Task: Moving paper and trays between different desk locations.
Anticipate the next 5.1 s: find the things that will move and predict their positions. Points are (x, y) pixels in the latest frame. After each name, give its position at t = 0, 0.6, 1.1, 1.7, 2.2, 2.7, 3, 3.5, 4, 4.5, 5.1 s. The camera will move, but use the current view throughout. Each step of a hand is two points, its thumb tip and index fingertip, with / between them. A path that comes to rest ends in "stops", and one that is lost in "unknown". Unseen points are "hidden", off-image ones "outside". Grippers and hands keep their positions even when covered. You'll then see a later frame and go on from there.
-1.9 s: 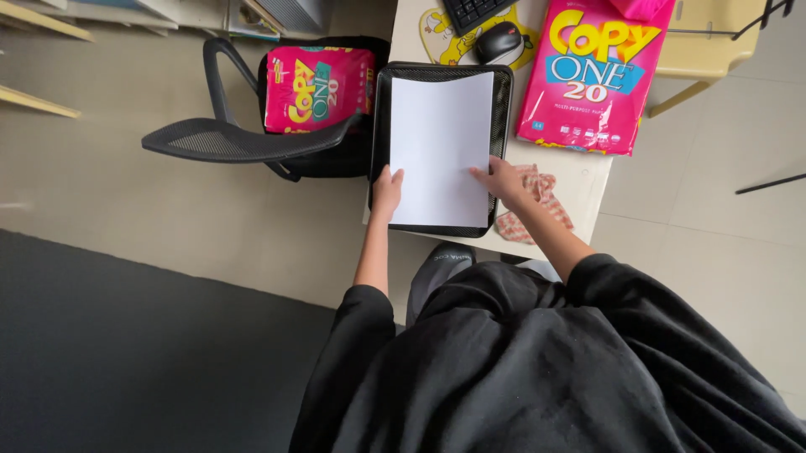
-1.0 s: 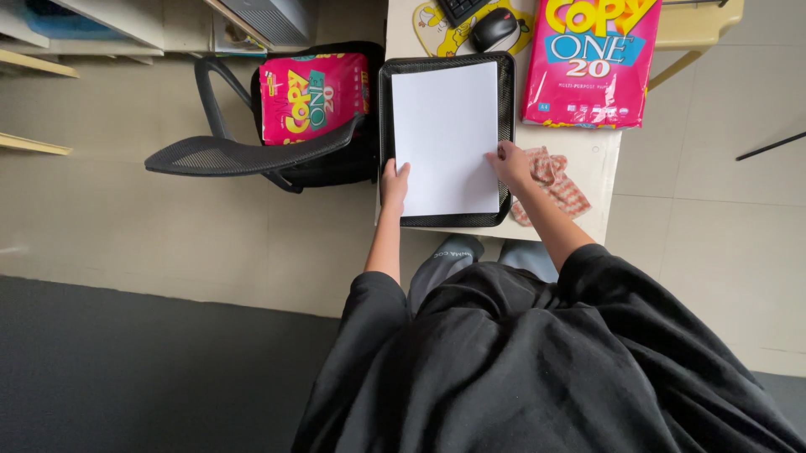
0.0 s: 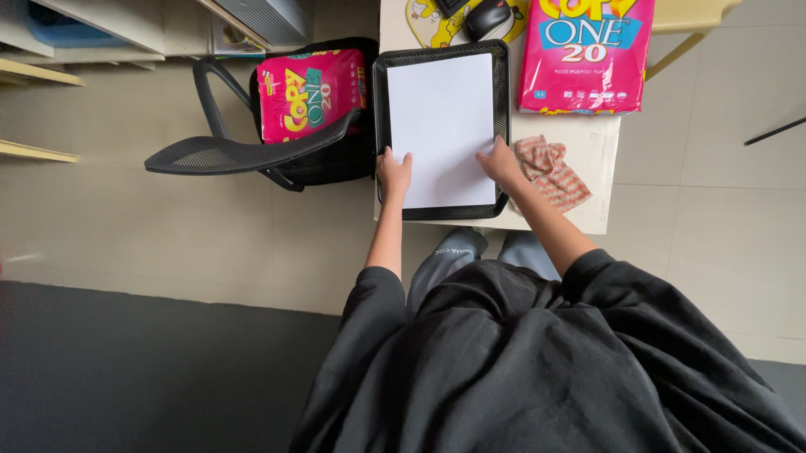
stack of white paper: (442, 132) (496, 143) stops
stack of white paper: hidden hidden hidden hidden hidden (536, 161) (537, 167) (556, 171) (571, 157) (585, 178) (670, 93)
left hand: (410, 153)/(386, 145) (453, 150)/(451, 137) (489, 152)/(490, 159) (486, 149)/(493, 156) (492, 150)/(501, 154) (489, 161)/(490, 164) (496, 173)/(497, 173) (511, 177)/(508, 176) (522, 178)/(516, 173) (533, 194)/(534, 193) (586, 122)/(581, 101)
right hand: (478, 154)/(494, 144) (535, 152)/(537, 138) (567, 157)/(561, 157) (573, 160)/(568, 159) (557, 164)/(565, 159) (555, 160)/(556, 155) (555, 181)/(556, 177) (576, 201)/(574, 200) (666, 197)/(613, 177) (624, 196)/(618, 182) (703, 157)/(699, 136)

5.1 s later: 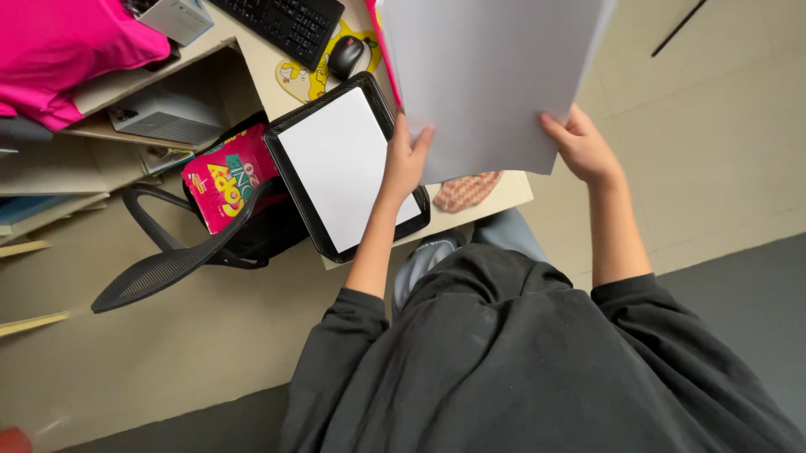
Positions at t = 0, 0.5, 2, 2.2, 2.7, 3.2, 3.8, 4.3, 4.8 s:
stack of white paper: (489, 76) (456, 29) (450, 43) (450, 40) (445, 52) (448, 53) (443, 46) (448, 40) (454, 36)
left hand: (433, 130)/(423, 113) (406, 75)/(377, 58) (405, 36)/(380, 32) (399, 41)/(386, 39) (407, 44)/(401, 44) (394, 47)/(391, 50) (370, 34)/(375, 36) (379, 23)/(372, 5) (406, 66)/(394, 63)
right hand: (546, 117)/(536, 99) (500, 48)/(498, 45) (494, 42)/(495, 35) (492, 38)/(497, 23) (429, 41)/(425, 12) (469, 20)/(475, 20) (490, 48)/(484, 39) (493, 36)/(490, 24) (501, 30)/(499, 24)

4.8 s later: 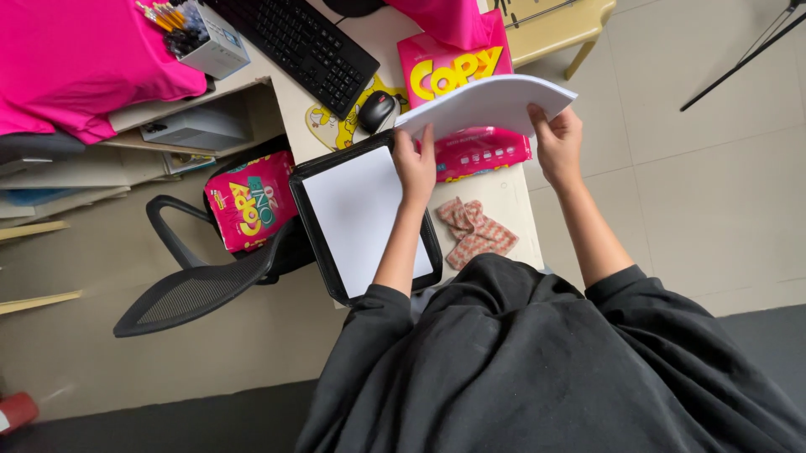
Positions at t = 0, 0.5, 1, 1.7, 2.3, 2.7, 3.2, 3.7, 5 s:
stack of white paper: (484, 106) (488, 119) (487, 130) (379, 170) (357, 222) (356, 220) stops
left hand: (432, 127)/(420, 122) (438, 139)/(425, 127) (436, 144)/(428, 135) (358, 217)/(340, 206) (335, 248)/(315, 241) (332, 246)/(315, 238) (334, 239)/(312, 234) (335, 236)/(316, 235) (334, 236)/(319, 231)
right hand: (532, 107)/(530, 99) (518, 126)/(518, 116) (512, 138)/(510, 132) (427, 193)/(429, 179) (398, 224)/(406, 219) (401, 222)/(406, 207) (401, 230)/(407, 205) (402, 229)/(408, 202) (402, 218)/(411, 210)

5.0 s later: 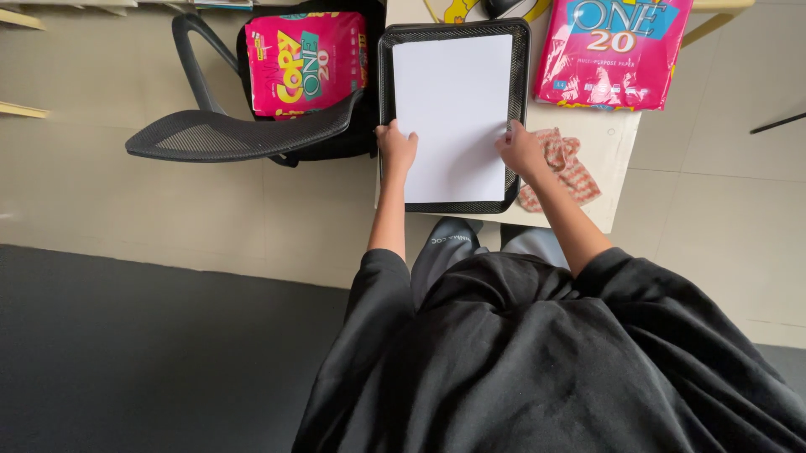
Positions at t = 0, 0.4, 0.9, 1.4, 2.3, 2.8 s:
left hand: (414, 133)/(399, 123) (409, 99)/(394, 85) (404, 74)/(394, 62) (398, 79)/(394, 46) (396, 76)/(395, 32) (393, 59)/(395, 30)
right hand: (499, 138)/(510, 134) (509, 95)/(520, 78) (496, 76)/(509, 47) (492, 77)/(506, 38) (497, 73)/(509, 32) (498, 60)/(508, 18)

